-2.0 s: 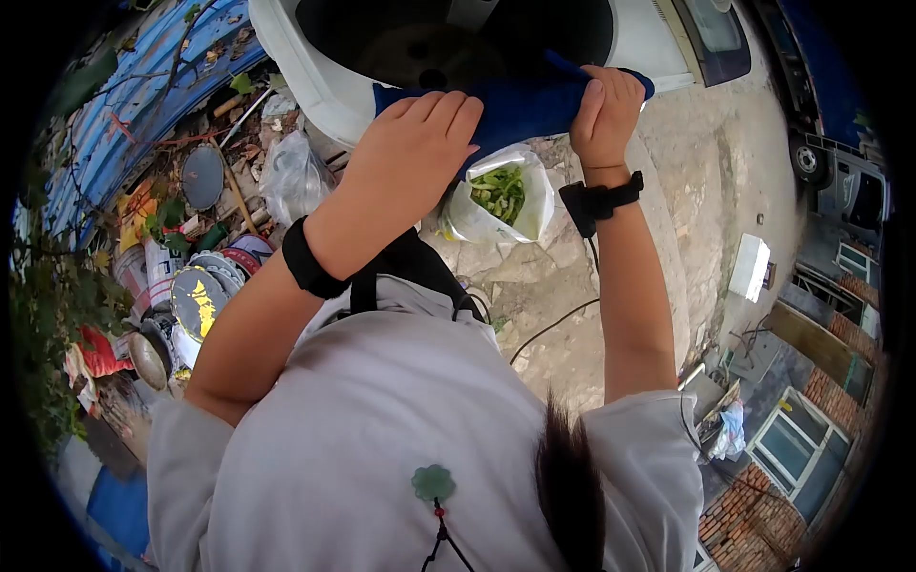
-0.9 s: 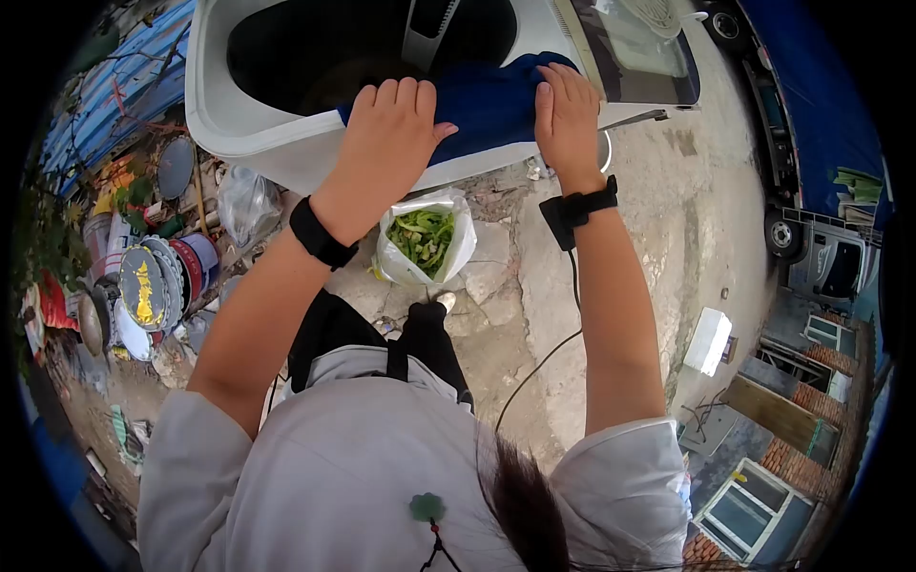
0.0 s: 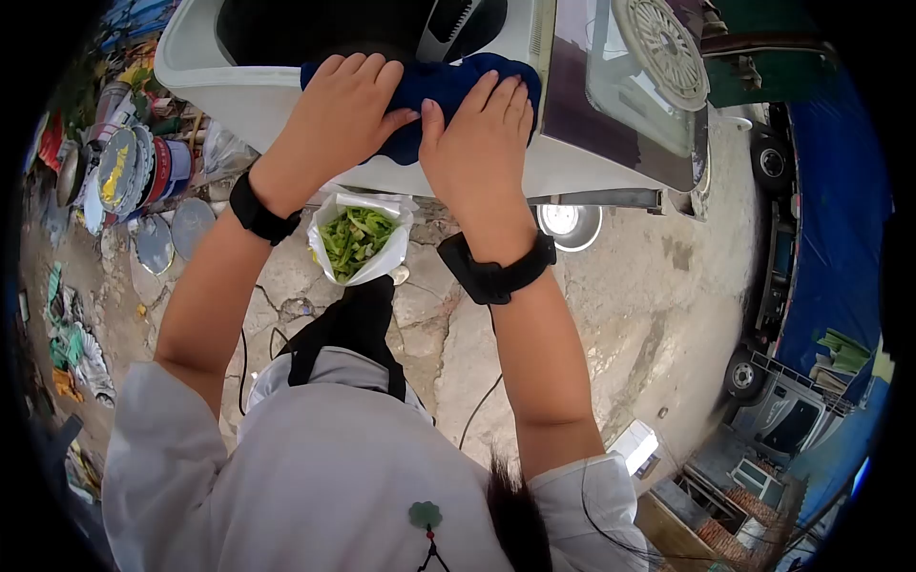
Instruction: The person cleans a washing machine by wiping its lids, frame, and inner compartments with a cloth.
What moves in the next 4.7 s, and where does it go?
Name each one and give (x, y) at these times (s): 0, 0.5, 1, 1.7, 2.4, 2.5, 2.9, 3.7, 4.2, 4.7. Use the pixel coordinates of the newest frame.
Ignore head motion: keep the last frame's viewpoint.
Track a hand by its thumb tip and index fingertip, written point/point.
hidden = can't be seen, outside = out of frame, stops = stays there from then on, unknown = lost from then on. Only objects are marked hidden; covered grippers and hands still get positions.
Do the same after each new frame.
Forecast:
dark blue cloth: (432, 92) (469, 73) (489, 89) (496, 64) hidden hidden outside hidden hidden hidden
left hand: (399, 111)/(388, 72) (449, 135)/(458, 79) (500, 118)/(464, 66) (503, 109)/(489, 67) unknown
right hand: (426, 104)/(492, 70) (475, 117)/(494, 73) (499, 75)/(493, 48) (526, 64)/(511, 34) unknown

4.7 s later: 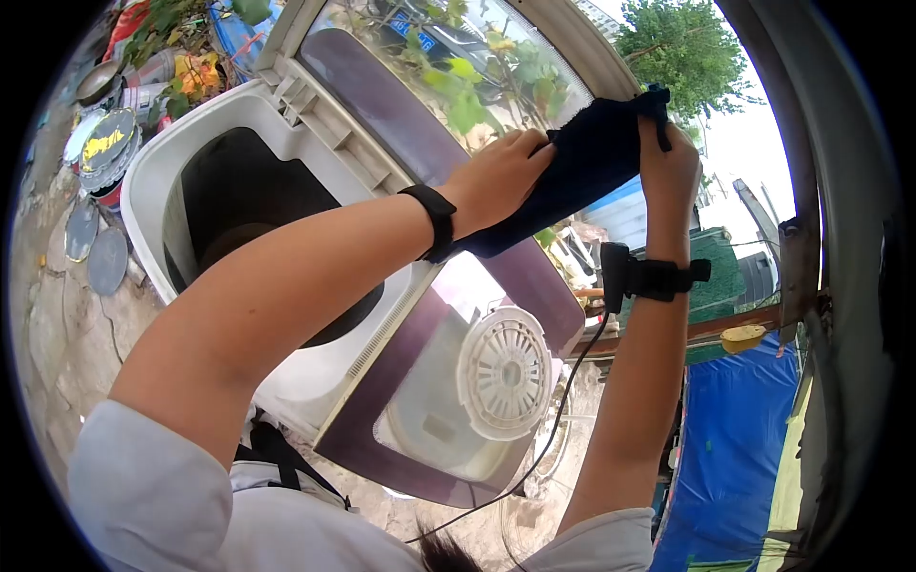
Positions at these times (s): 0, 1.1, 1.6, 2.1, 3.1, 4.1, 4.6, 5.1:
dark blue cloth: (575, 169) (556, 178) (472, 226) (428, 244) (308, 161) (311, 170) (314, 176) (315, 182)
left hand: (533, 175)/(552, 151) (511, 185)/(521, 165) (449, 189)/(459, 185) (410, 197)/(417, 197) (307, 85)/(311, 77) (298, 146)/(327, 120) (292, 159)/(333, 129) (299, 166)/(340, 134)
right hand: (637, 108)/(648, 119) (623, 146)/(637, 129) (524, 185)/(524, 181) (470, 219)/(462, 210) (356, 153)/(353, 149) (345, 178)/(350, 164) (351, 188)/(358, 171) (348, 178)/(356, 156)

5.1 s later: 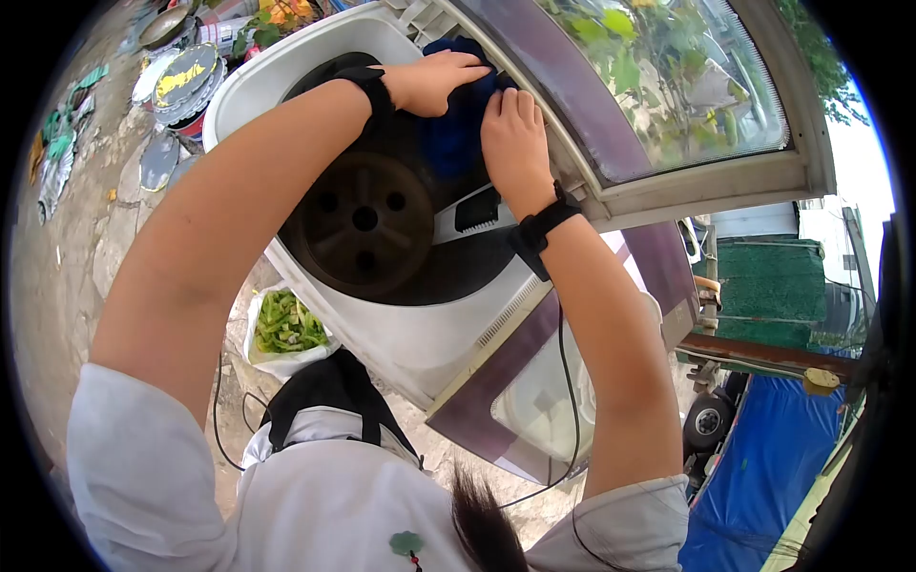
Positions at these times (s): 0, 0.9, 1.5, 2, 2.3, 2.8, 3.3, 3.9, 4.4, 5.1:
dark blue cloth: (455, 122) (474, 126) (497, 147) (487, 169) (481, 178) (496, 176) (506, 171) (530, 176) (539, 145) (510, 212)
large purple-framed washer lid with clear window: (651, 89) (651, 89) (651, 89) (651, 89) (627, 187) (671, 141) (672, 100) (664, 111) (656, 111) (653, 118)
left hand: (435, 101)/(486, 70) (470, 72)/(474, 69) (498, 105)/(503, 105) (492, 117)/(503, 114) (490, 118)/(499, 114) (501, 139)/(528, 128) (522, 130)/(524, 125) (533, 134)/(535, 134) (564, 189)/(572, 179) (557, 174)/(575, 161)
right hand: (498, 123)/(508, 99) (526, 154)/(526, 156) (532, 167)/(531, 168) (529, 175)/(531, 163) (523, 173)/(529, 157) (518, 207)/(536, 149) (553, 171)/(546, 137) (732, 127)/(770, 97) (729, 121)/(779, 95) (724, 123)/(778, 100)

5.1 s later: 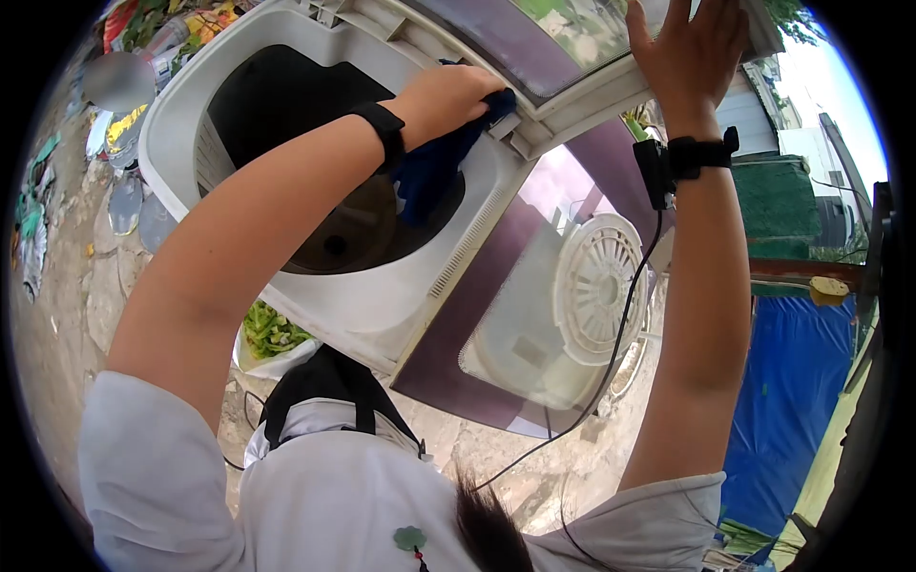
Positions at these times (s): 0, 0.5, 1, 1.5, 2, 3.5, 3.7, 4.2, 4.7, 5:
dark blue cloth: (441, 154) (494, 113) (497, 148) (494, 168) (490, 170) (485, 133) (418, 91) (322, 31) (360, 63) (345, 60)
large purple-framed washer lid with clear window: (572, 26) (568, 26) (567, 19) (569, 23) (571, 24) outside outside outside (558, 10) (557, 11)
left hand: (481, 104)/(498, 87) (525, 151)/(528, 142) (555, 116)/(567, 102) (567, 125)/(564, 119) (562, 127)/(560, 120) (513, 88)/(526, 79) (416, 30)/(434, 16) outside (374, 25)/(374, 22) (357, 25)/(360, 22)
right hand: (646, 9)/outside (643, 7)/outside (642, 0)/outside outside outside outside outside outside (660, 14)/outside (659, 13)/outside

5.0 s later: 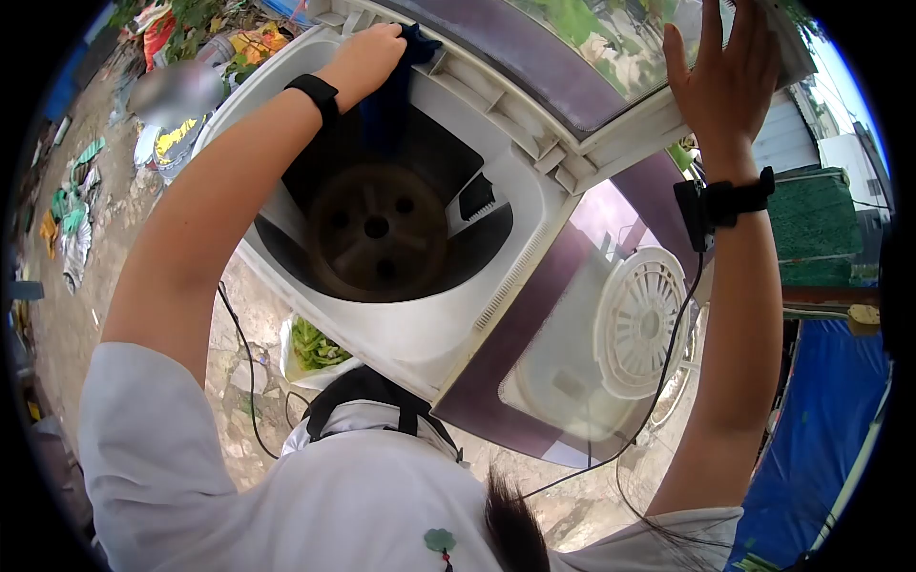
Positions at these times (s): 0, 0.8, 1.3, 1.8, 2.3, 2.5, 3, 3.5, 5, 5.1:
dark blue cloth: (391, 93) (393, 95) (410, 88) (416, 88) (409, 84) (420, 91) (406, 98) (462, 130) (458, 149) (463, 149)
large purple-framed washer lid with clear window: (594, 40) (595, 41) (594, 43) (597, 42) (593, 38) (589, 37) (592, 34) (608, 60) (602, 50) (604, 47)
left hand: (400, 58)/(403, 55) (407, 52)/(402, 48) (397, 34)/(400, 32) (429, 49)/(415, 36) (406, 33)/(386, 28) (433, 52)/(416, 41) (424, 44)/(418, 33) (451, 62)/(441, 56) (488, 91)/(489, 80) (486, 92)/(483, 79)
right hand: (693, 39)/outside (686, 35)/outside (687, 36)/outside (685, 34)/outside (688, 38)/outside (689, 39)/outside (682, 35)/outside (679, 33)/outside stops

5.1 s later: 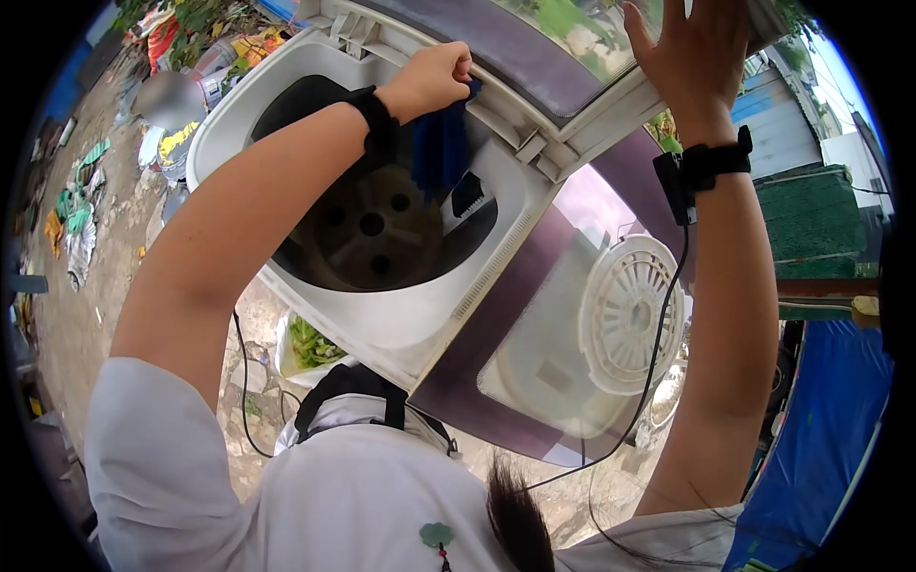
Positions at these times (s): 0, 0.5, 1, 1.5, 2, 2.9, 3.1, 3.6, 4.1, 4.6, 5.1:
dark blue cloth: (442, 140) (498, 109) (455, 168) (453, 138) (512, 145) (306, 183) (157, 283) (104, 352) (152, 344) (196, 365) (294, 371)
large purple-framed washer lid with clear window: (570, 29) (572, 37) (574, 37) (573, 46) (572, 48) (576, 48) (578, 25) (521, 45) (369, 173) (358, 171) (358, 171)
left hand: (464, 84)/(460, 71) (504, 111)/(499, 106) (487, 132)/(494, 130) (519, 132)/(524, 122) (550, 168)/(557, 165) (163, 144)/(134, 79) (67, 283)/(44, 260) (75, 362)/(61, 352) (117, 350)/(103, 343) (160, 358)/(147, 349) (262, 375)/(239, 355)

